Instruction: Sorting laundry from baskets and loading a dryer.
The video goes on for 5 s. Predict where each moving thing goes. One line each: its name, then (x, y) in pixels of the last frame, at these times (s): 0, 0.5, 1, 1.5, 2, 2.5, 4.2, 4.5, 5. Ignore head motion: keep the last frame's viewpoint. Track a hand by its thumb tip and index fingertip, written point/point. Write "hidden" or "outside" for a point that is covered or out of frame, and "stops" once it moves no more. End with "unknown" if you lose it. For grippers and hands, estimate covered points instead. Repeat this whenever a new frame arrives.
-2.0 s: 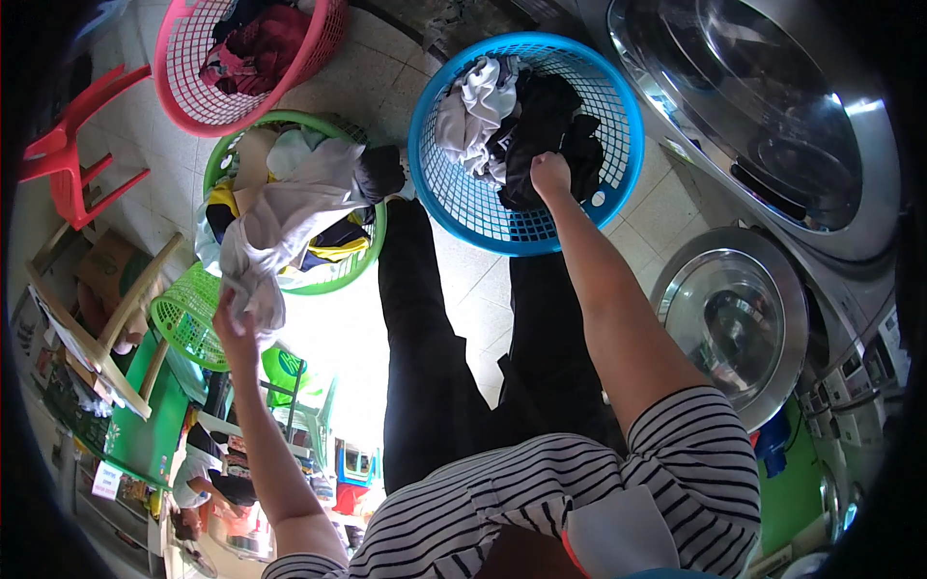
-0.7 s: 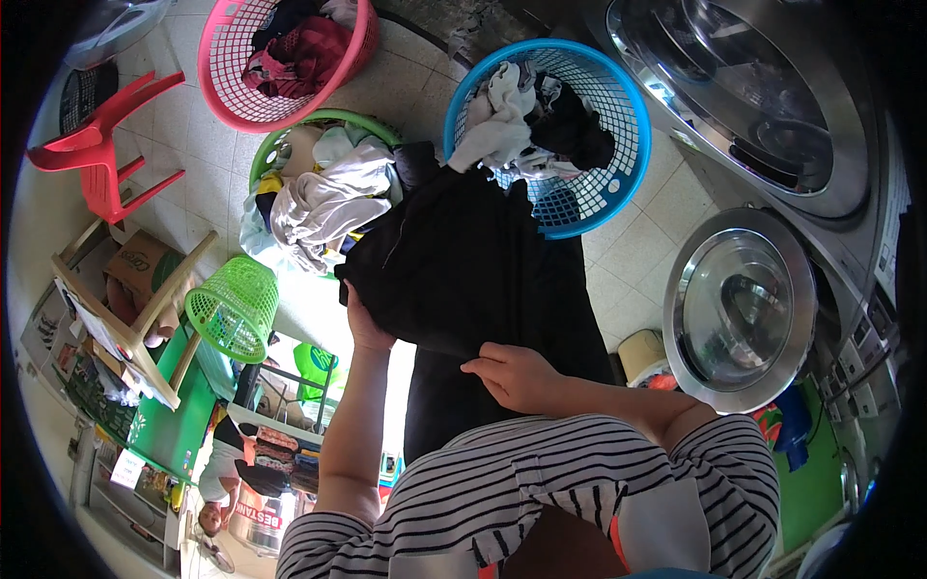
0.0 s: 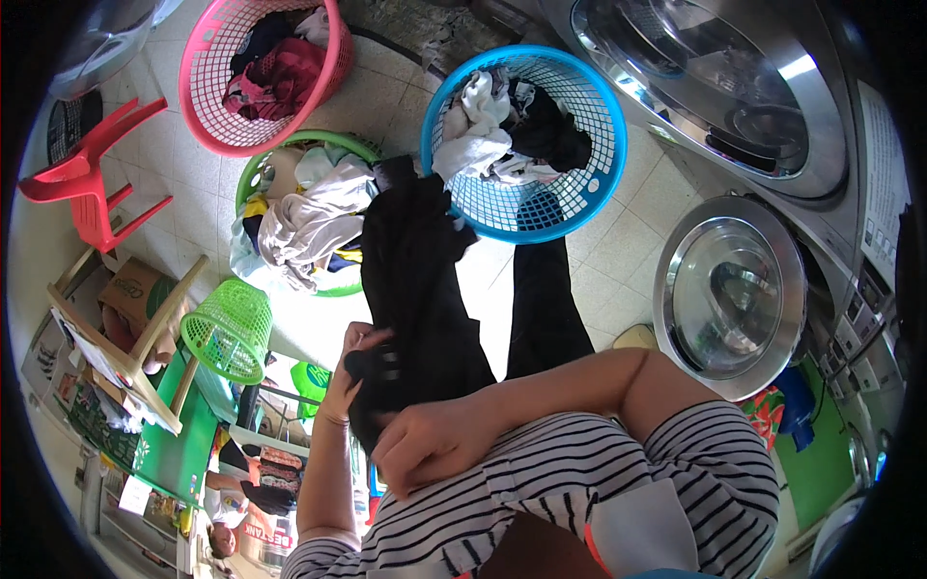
black garment: (410, 289) (306, 265) (312, 234) (312, 234) (312, 234) hidden hidden hidden hidden
black garment: (550, 135) (538, 130) (527, 160) (479, 209) (437, 244) (297, 164) (297, 164) (297, 164) hidden
cream sweatshirt: (472, 130) (472, 130) (472, 130) (472, 130) (472, 130) (460, 130) (484, 257) (316, 312) (319, 217)
left hand: (376, 372)/(368, 330) (202, 309)/(199, 307) (449, 234)/(450, 231) (424, 240)/(425, 237) (426, 311)/(437, 307) (312, 264)/(281, 248) (453, 376)/(466, 345) (301, 396)/(298, 364) (346, 217)/(324, 197)
right hand: (411, 483)/(408, 491) (543, 170)/(543, 154) (532, 265)/(523, 260) (530, 354)/(520, 352) (436, 394)/(420, 387) (477, 179)/(474, 166) (540, 297)/(530, 265) (343, 327)/(333, 304) (490, 160)/(490, 153)

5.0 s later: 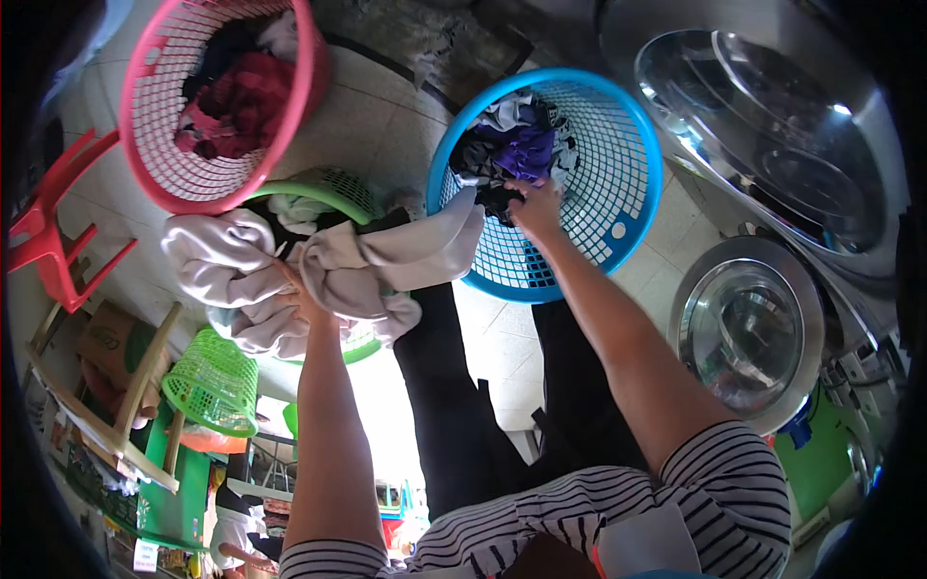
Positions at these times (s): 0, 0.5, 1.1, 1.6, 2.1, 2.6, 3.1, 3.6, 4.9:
cream sweatshirt: (304, 275) (309, 282) (309, 282) (309, 282) (309, 282) (309, 282) (309, 282) (309, 282) (270, 301)
purple garment: (524, 153) (515, 199) (204, 155) (227, 63) stops
black and grey zigzag shorts: hidden hidden (501, 154) (508, 154) (566, 283) (612, 301) (604, 317) (542, 334) (245, 100)
bunch of black and grey socks: hidden hidden hidden (568, 148) (568, 148) (568, 148) (568, 148) (568, 148) (528, 200)
left hand: (337, 272)/(308, 248) (339, 303)/(333, 287) (188, 181)/(154, 173) (443, 269)/(432, 254) (520, 272)/(529, 267) (582, 373)/(605, 355) (477, 365)/(474, 319) (523, 374)/(516, 342) (331, 318)/(324, 308)
right hand: (509, 199)/(508, 188) (514, 296)/(507, 286) (523, 196)/(528, 173) (529, 198)/(531, 187) (576, 375)/(583, 366) (629, 444)/(622, 440) (692, 386)/(695, 374) (650, 399)/(630, 378) (546, 217)/(545, 190)

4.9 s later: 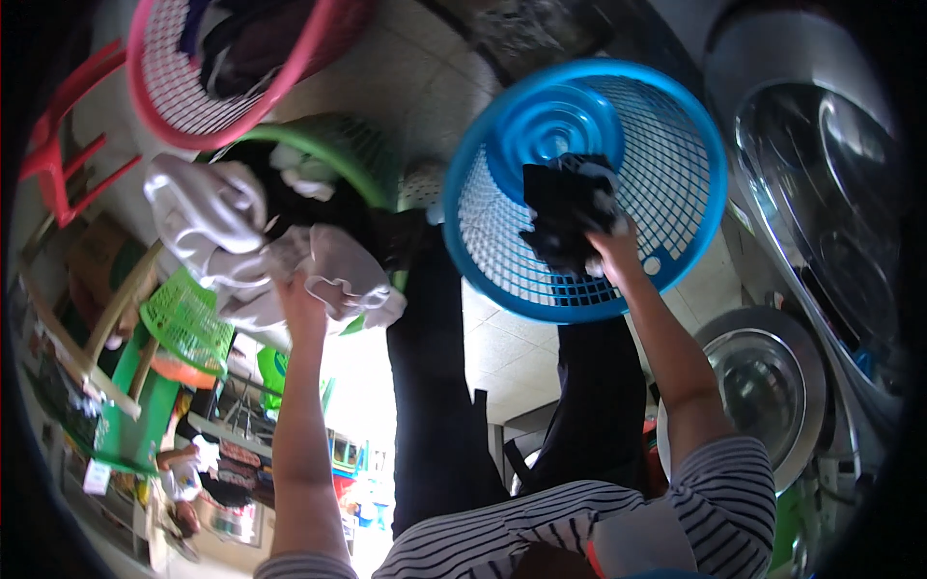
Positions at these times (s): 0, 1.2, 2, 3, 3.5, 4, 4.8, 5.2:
cream sweatshirt: (261, 253) (271, 232) stops
bunch of black and grey socks: (572, 214) (389, 197) hidden hidden hidden hidden hidden (343, 206)
blue laundry basket: (585, 191) (639, 215) (596, 204) stops
left hand: (323, 285)/(317, 272) (406, 230)/(399, 206) unknown
right hand: (583, 235)/(590, 205) (588, 337)/(590, 318) unknown

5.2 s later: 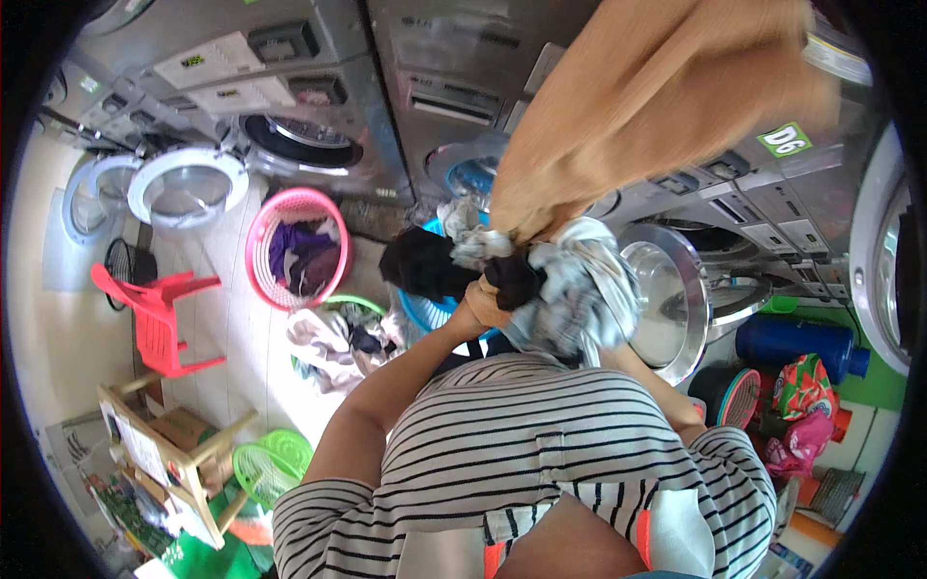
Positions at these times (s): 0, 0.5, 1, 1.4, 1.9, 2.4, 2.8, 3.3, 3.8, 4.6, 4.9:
black trousers: (427, 263) (464, 329) (457, 227) (409, 210) (274, 216) (308, 238) stops
pale grey cloth: (587, 289) (504, 299) (451, 281) (451, 281) (451, 281) (448, 271) (436, 337) (344, 341) stops
tan towel: (637, 116) (444, 247) (444, 247) (444, 247) (444, 247) (444, 247) (444, 247) (447, 272) (425, 321) (343, 351) (339, 345)
left hand: (508, 310)/(513, 288) (450, 313)/(437, 306) (430, 230)/(427, 226) (340, 221)/(331, 210) (221, 230)/(214, 228) (423, 316)/(420, 314) (434, 336)/(441, 337) (373, 371)/(349, 367) (406, 331)/(408, 334) (277, 444)/(274, 441) (361, 381)/(334, 360)
right hand: (570, 290)/(567, 285) (507, 273)/(513, 268) (476, 246)/(473, 223) (501, 132)/(485, 127) (464, 244)/(462, 237) (471, 289)/(472, 286) (455, 344)/(454, 347) (468, 274)/(470, 272) (473, 313)/(469, 302) (420, 333)/(409, 308) (384, 373)/(378, 358)

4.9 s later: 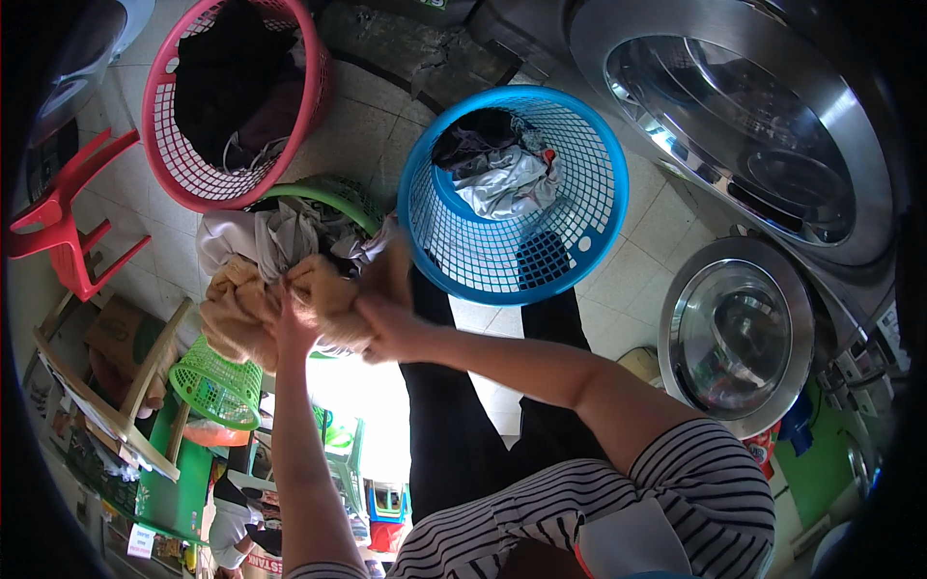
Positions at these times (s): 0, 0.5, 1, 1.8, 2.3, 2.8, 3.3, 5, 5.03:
tan towel: (290, 304) (281, 293) (239, 299) stops
grey shirt with red trim: (507, 181) (484, 189) (503, 180) (483, 272) (388, 325) (334, 290) (329, 280) stops
black shorts: (474, 139) (474, 139) (474, 139) (474, 139) (474, 139) (465, 151) (465, 194) (504, 241) (500, 236)
left hand: (324, 317)/(283, 280) (297, 249)/(266, 236) (406, 285)/(397, 274) (482, 297)/(489, 292) (339, 379)/(338, 369) (351, 275)/(301, 273) (350, 274)/(305, 259) (497, 320)/(496, 287) (502, 317)/(503, 292)
right hand: (366, 339)/(357, 309) (498, 179)/(497, 164) (498, 230)/(505, 208) (498, 385)/(505, 374) (527, 234)/(530, 231) (472, 172)/(462, 136) (501, 239)/(502, 231) (525, 314)/(540, 265) (522, 315)/(530, 265)

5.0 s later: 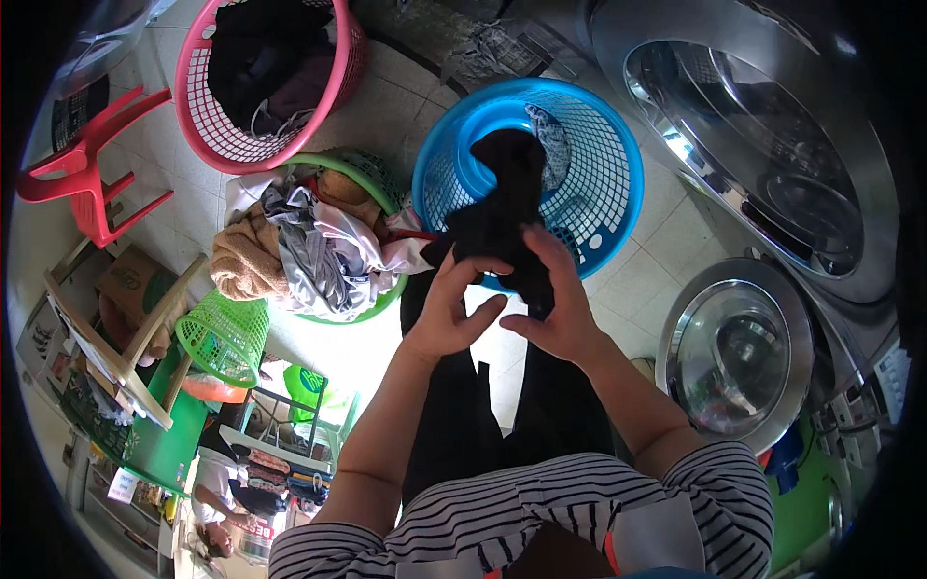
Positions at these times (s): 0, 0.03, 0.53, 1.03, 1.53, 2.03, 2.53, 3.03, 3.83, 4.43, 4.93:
black shorts: (500, 217) (496, 213) (510, 277) (470, 203) (522, 227) (498, 253) (386, 211) (258, 73) stops
grey checked underwear: (549, 145) (549, 145) (549, 145) (549, 145) (549, 145) (549, 145) (549, 145) (525, 138) (537, 224) (346, 241) hidden
left hand: (490, 298)/(492, 265) (494, 294)/(498, 269) (502, 377)/(542, 382) (361, 232)/(350, 203) (509, 302)/(519, 267) (394, 264)/(390, 236) (384, 263)/(362, 246) (382, 229)/(364, 206) (451, 253)/(444, 235) (263, 222)/(269, 206) unknown
right hand: (517, 295)/(536, 248) (514, 295)/(527, 246) (516, 261)/(509, 216) (587, 231)/(593, 230) (529, 327)/(513, 306) (613, 297)/(617, 269) (541, 197)/(541, 179) (529, 171)/(533, 169) (660, 275)/(680, 268) (558, 374)/(558, 368) outside

